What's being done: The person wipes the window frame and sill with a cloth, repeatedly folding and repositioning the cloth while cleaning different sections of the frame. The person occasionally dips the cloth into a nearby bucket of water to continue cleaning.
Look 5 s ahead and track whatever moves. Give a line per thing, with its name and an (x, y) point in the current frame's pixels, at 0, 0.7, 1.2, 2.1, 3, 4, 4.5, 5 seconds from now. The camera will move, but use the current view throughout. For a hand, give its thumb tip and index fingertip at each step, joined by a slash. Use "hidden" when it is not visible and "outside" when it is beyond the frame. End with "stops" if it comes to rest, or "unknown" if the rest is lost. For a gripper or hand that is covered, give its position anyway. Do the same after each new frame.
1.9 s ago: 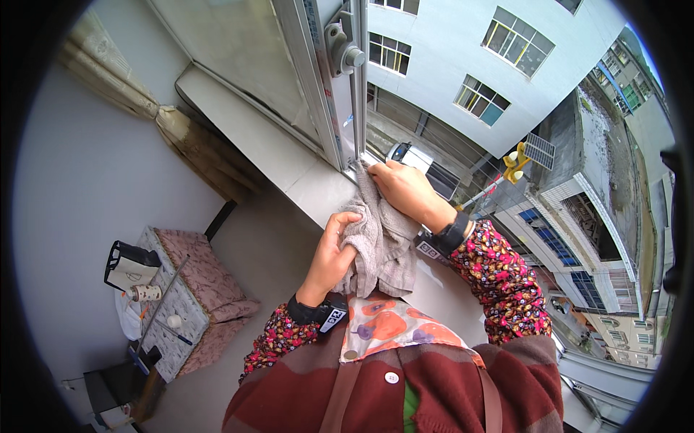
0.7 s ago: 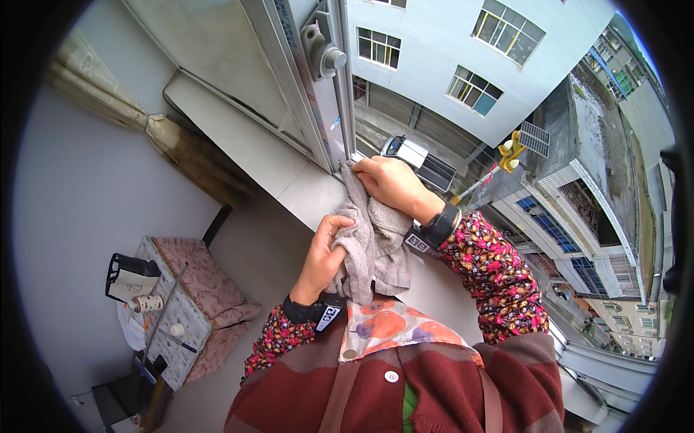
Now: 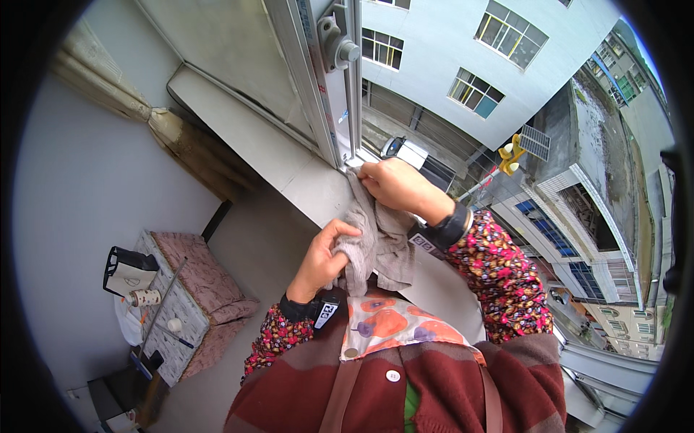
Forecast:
grey-beige cleaning cloth: (375, 238) (369, 240) (365, 245) (361, 246) (352, 246) (324, 237) (381, 280) (388, 258)
small orange-handled screwdriver: hidden hidden hidden hidden hidden (397, 214) (399, 198) (434, 205)
left hand: (347, 252)/(356, 234) (349, 250)/(357, 232) (348, 248)/(356, 231) (347, 249)/(357, 231) (325, 251)/(329, 237) (266, 247)/(237, 192) (353, 262)/(367, 235) (336, 243)/(346, 214)
right hand: (368, 182)/(366, 176) (359, 183)/(359, 177) (365, 192)/(362, 183) (368, 187)/(366, 181) (356, 194)/(357, 188) (401, 238)/(411, 225) (399, 222)/(406, 211) (428, 223)/(435, 213)

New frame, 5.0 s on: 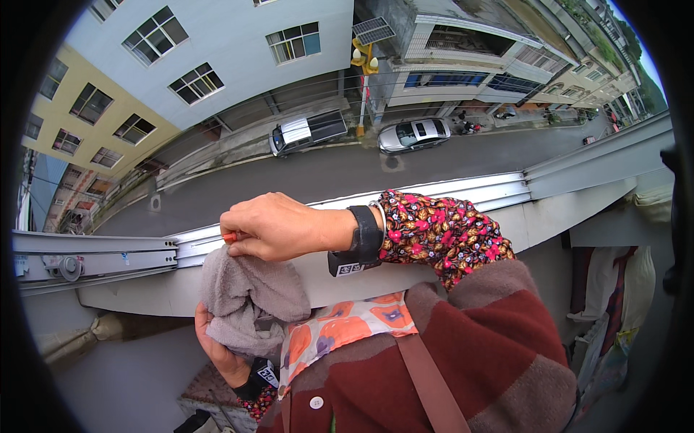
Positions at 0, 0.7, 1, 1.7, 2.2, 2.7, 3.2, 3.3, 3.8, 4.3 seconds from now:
grey-beige cleaning cloth: (252, 300) (261, 296) (266, 295) (239, 280) (243, 280) (245, 278) (242, 279) (244, 277) (244, 277) (238, 277)
small orange-handled screwdriver: (226, 238) (243, 222) (243, 249) hidden hidden hidden hidden hidden hidden hidden
left hand: (216, 323)/(210, 291) (231, 313)/(236, 297) (238, 306)/(234, 288) (204, 283)/(207, 257) (215, 287)/(213, 262) (222, 286)/(219, 262) (222, 288)/(214, 262) stops
right hand: (234, 257)/(235, 241) (251, 226)/(239, 217) (260, 248)/(248, 246) (209, 238)/(204, 234) (212, 239)/(209, 235) (216, 240)/(211, 236) (209, 238)/(206, 234) (212, 236)/(209, 233) (212, 239)/(207, 235) (200, 242)/(196, 239)

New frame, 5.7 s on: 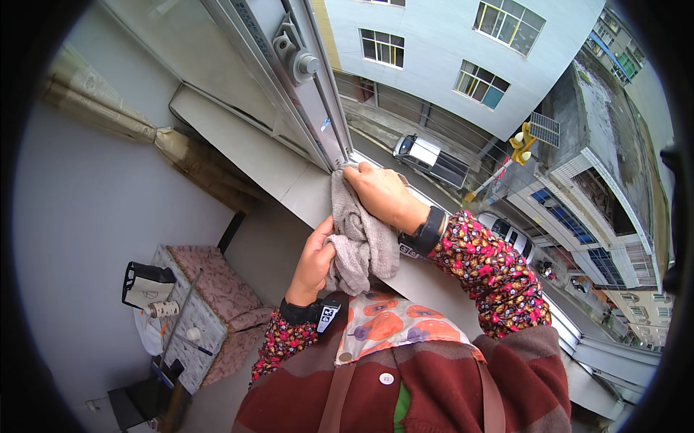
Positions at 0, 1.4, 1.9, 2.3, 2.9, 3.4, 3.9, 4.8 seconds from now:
grey-beige cleaning cloth: (361, 236) (363, 235) (370, 241) (377, 242) (370, 240) (367, 239) (396, 261) (396, 262)
small orange-handled screwdriver: hidden hidden hidden (369, 185) hidden hidden (424, 193) hidden
left hand: (343, 241)/(353, 214) (343, 265)/(357, 238) (345, 274)/(360, 249) (346, 276)/(365, 254) (347, 269)/(367, 249) (345, 272)/(364, 248) (353, 296)/(376, 288) (357, 289)/(383, 273)
right hand: (358, 186)/(355, 179) (362, 189)/(362, 182) (370, 193)/(369, 184) (373, 195)/(369, 188) (361, 194)/(360, 187) (360, 187)/(357, 181) (434, 199)/(427, 190) (415, 215)/(411, 203)

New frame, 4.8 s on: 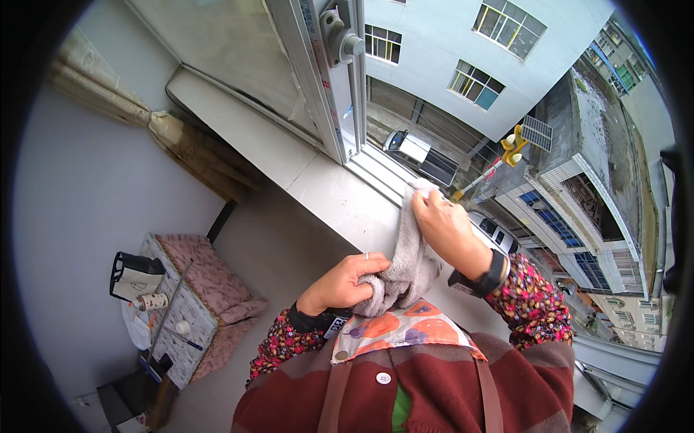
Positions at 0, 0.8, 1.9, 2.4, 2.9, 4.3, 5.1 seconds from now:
grey-beige cleaning cloth: (406, 258) (395, 235) (455, 279) (463, 281) (417, 249) (459, 284) (393, 242)
small orange-handled screwdriver: hidden hidden (471, 223) (475, 230) (402, 168) (475, 240) (385, 166)
left hand: (367, 284)/(394, 268) (370, 261)/(394, 230) (413, 309)/(447, 297) (421, 311)/(453, 301) (387, 274)/(415, 245) (397, 308)/(427, 305) (358, 273)/(386, 249)
right hand: (424, 211)/(421, 199) (404, 177)/(401, 168) (485, 248)/(479, 235) (483, 253)/(480, 239) (415, 183)/(413, 175) (482, 257)/(481, 248) (400, 184)/(395, 175)

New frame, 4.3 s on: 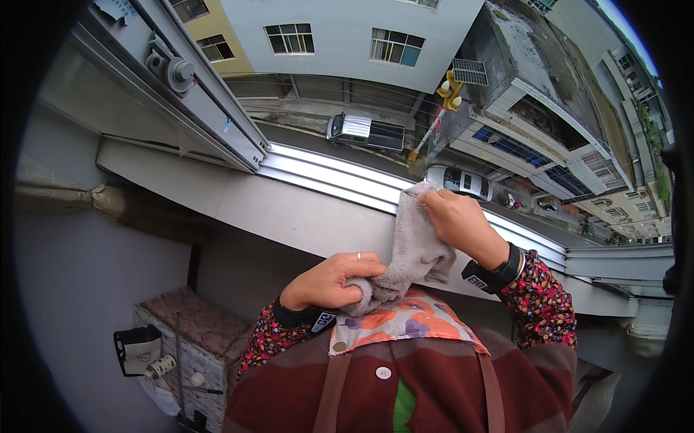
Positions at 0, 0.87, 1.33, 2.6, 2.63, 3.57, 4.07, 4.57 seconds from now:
grey-beige cleaning cloth: (412, 247) (330, 229) (397, 248) (376, 240) (373, 239) (318, 230) (331, 240) (466, 275)
small orange-handled screwdriver: (416, 196) (299, 158) (408, 191) (328, 153) (329, 153) (296, 174) (399, 207) (485, 238)
left hand: (353, 292)/(383, 280) (305, 272)/(323, 239) (355, 299)/(387, 283) (368, 295)/(395, 264) (362, 289)/(384, 256) (314, 269)/(328, 228) (323, 283)/(341, 254) (431, 312)/(452, 303)
right hand: (430, 210)/(425, 202) (319, 170)/(312, 162) (429, 206)/(421, 196) (336, 166)/(340, 153) (337, 165)/(339, 150) (320, 189)/(313, 179) (338, 198)/(337, 192) (499, 254)/(492, 242)

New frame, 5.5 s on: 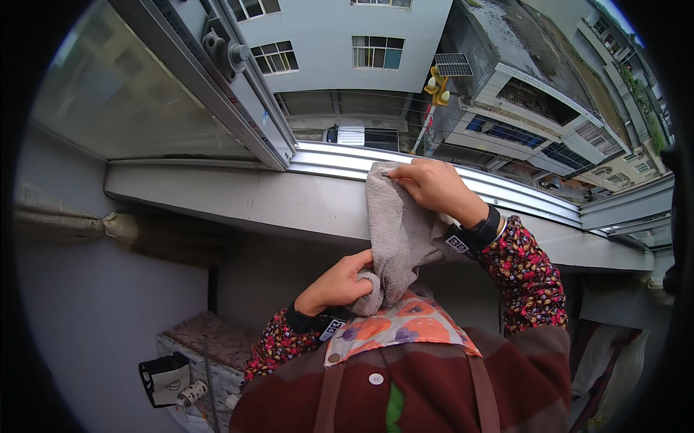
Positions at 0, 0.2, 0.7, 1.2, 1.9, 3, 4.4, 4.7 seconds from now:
grey-beige cleaning cloth: (397, 236) (337, 227) (406, 238) (511, 251) (460, 232) (400, 233) (467, 230) (462, 232)
small orange-handled screwdriver: (389, 175) (420, 183) (486, 203) (535, 220) (508, 184) (401, 199) (499, 192) (483, 203)
left hand: (371, 283)/(396, 259) (321, 272)/(339, 242) (380, 289)/(409, 274) (481, 296)/(487, 284) (417, 278)/(424, 272) (366, 267)/(392, 262) (401, 268)/(434, 256) (397, 269)/(431, 256)
right hand: (402, 181)/(395, 175) (334, 172)/(324, 168) (436, 188)/(419, 186) (545, 229)/(539, 221) (508, 192)/(505, 177) (412, 206)/(412, 199) (498, 200)/(498, 183) (490, 212)/(487, 204)

